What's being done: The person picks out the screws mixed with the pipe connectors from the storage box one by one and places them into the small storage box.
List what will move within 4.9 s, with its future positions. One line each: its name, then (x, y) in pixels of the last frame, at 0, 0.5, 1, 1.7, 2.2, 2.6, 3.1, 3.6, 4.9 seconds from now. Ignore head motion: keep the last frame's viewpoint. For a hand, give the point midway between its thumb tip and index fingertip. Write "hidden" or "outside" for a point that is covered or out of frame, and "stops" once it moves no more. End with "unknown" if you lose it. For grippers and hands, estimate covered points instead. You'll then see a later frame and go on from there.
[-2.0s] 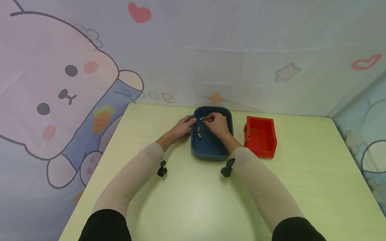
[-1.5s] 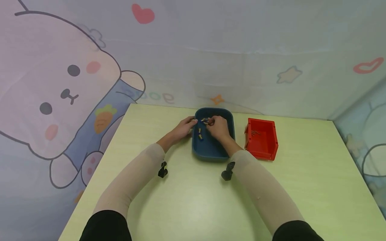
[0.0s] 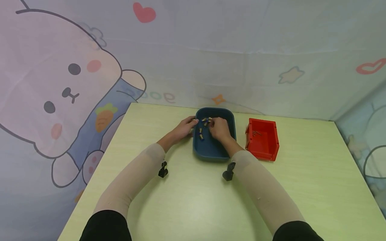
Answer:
small dark metal screw: hidden hidden hidden hidden (211, 125) (212, 126) (216, 126) (221, 126) (242, 121)
right hand: (209, 126) (209, 127) (209, 126) (209, 127) (209, 128) (211, 129) (216, 128) (221, 127) (239, 123)

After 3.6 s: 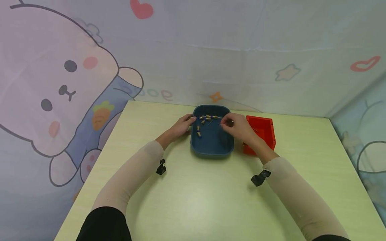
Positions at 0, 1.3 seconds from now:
small dark metal screw: (219, 123) (239, 119)
right hand: (219, 125) (236, 121)

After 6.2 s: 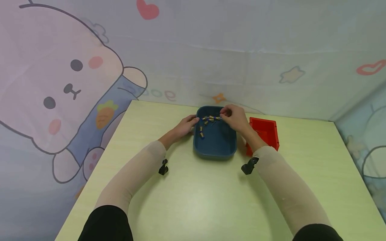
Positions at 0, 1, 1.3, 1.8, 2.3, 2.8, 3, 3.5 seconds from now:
right hand: (217, 115) (211, 115) (210, 117) (211, 120) (210, 122) (210, 124) stops

